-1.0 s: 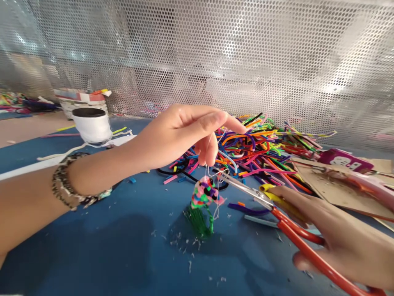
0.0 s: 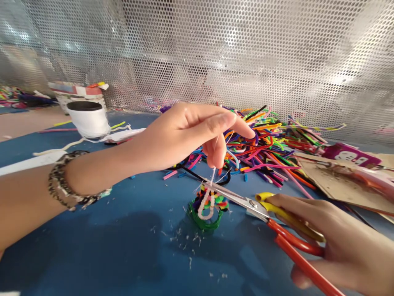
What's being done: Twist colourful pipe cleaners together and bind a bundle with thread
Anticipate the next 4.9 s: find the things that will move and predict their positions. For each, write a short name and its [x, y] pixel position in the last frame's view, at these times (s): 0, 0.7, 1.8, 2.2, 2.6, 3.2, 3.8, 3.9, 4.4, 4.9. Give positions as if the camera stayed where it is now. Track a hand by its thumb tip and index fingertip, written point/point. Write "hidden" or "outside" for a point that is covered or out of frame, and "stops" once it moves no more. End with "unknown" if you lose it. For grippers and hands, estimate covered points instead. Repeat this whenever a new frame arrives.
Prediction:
scissors with red and yellow handles: [268, 219] [271, 218] [270, 219] [270, 220] [271, 217] [265, 194] [257, 198] [265, 212] [262, 196] [262, 196]
multicoloured pipe cleaner ornament with green tassel: [207, 207] [207, 207] [209, 211] [210, 211] [208, 232] [208, 232] [229, 195] [242, 177] [225, 142] [265, 124]
short piece of white thread: [214, 174] [214, 174] [230, 172] [232, 172] [219, 184] [206, 179] [208, 180] stops
left hand: [235, 117]/[252, 139] [241, 120]/[252, 145] [243, 124]/[255, 147] [243, 126]/[257, 150] [244, 122]/[257, 148] [182, 169]/[191, 162] [233, 190]/[228, 182] [246, 171]/[237, 168] [213, 143]/[207, 144] [167, 244]/[169, 244]
right hand: [278, 268]/[268, 215] [282, 264]/[272, 223] [280, 277]/[258, 200] [282, 269]/[255, 202] [281, 287]/[260, 193] [275, 213]/[271, 191] [275, 201]/[263, 179] [267, 214]/[251, 180] [294, 107]/[294, 126] [255, 48]/[259, 63]

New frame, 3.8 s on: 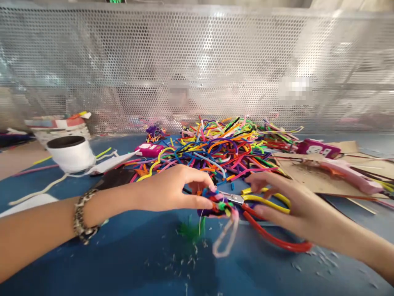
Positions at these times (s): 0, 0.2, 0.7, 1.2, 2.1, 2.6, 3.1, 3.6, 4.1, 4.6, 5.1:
scissors with red and yellow handles: [247, 203] [257, 216] [253, 204] stops
multicoloured pipe cleaner ornament with green tassel: [214, 210] [223, 191] [203, 163] [230, 145] hidden hidden hidden hidden hidden hidden hidden
blue pipe cleaner: hidden hidden hidden hidden hidden hidden [193, 115] [239, 29] [169, 224] [200, 218] [142, 279]
left hand: [214, 206]/[211, 198] [222, 187]/[217, 184] [192, 165]/[189, 165] [159, 274]/[162, 273] [166, 281]/[170, 279] [191, 261]/[177, 260] [192, 261]/[180, 261] [192, 260]/[178, 264] [180, 231]/[174, 228] [169, 204]/[181, 197] [173, 223]/[182, 198]
right hand: [253, 208]/[244, 188] [244, 224]/[231, 192] [245, 133]/[250, 146] [210, 89]/[215, 100] unknown

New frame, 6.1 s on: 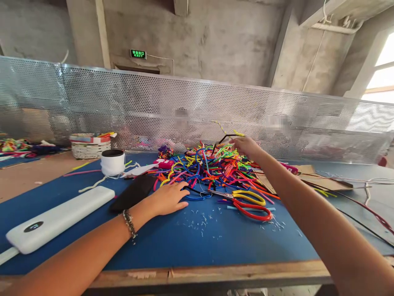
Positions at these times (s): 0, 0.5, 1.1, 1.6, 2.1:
twisted yellow and pink pipe cleaners: [227, 130] [193, 165] [181, 171] [205, 140] [193, 177]
left hand: [186, 203]/[189, 195] [190, 191]/[191, 179] [183, 174]/[181, 174] [171, 161]/[171, 157] [188, 179]/[184, 181]
right hand: [235, 141]/[229, 147] [206, 176]/[205, 178] [206, 179]/[203, 180] [230, 160]/[229, 161] [212, 174]/[206, 176]

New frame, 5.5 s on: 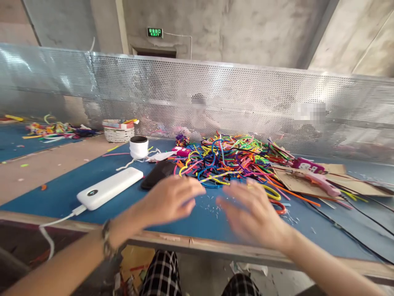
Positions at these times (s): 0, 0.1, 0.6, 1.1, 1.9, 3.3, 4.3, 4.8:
twisted yellow and pink pipe cleaners: [215, 178] [205, 178] [242, 178] [244, 177] [207, 182] [249, 170] [247, 181] [252, 182]
left hand: [195, 194]/[201, 186] [188, 181]/[189, 178] [198, 177]/[187, 185] [207, 177]/[204, 186] [207, 182]/[199, 187] [208, 180]/[204, 191] unknown
right hand: [226, 210]/[215, 203] [218, 177]/[213, 175] [206, 181]/[198, 179] [214, 182]/[212, 184] [212, 182]/[210, 188] [219, 181]/[212, 182] [216, 181]/[217, 187] [217, 182]/[217, 188]

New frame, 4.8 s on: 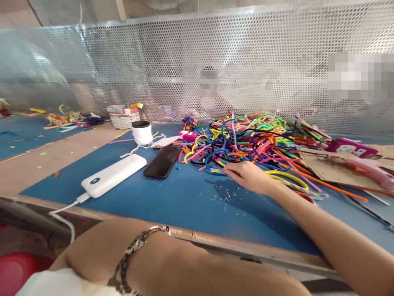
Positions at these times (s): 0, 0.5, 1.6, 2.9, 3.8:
twisted yellow and pink pipe cleaners: [271, 173] hidden [267, 160] [287, 159] [218, 163]

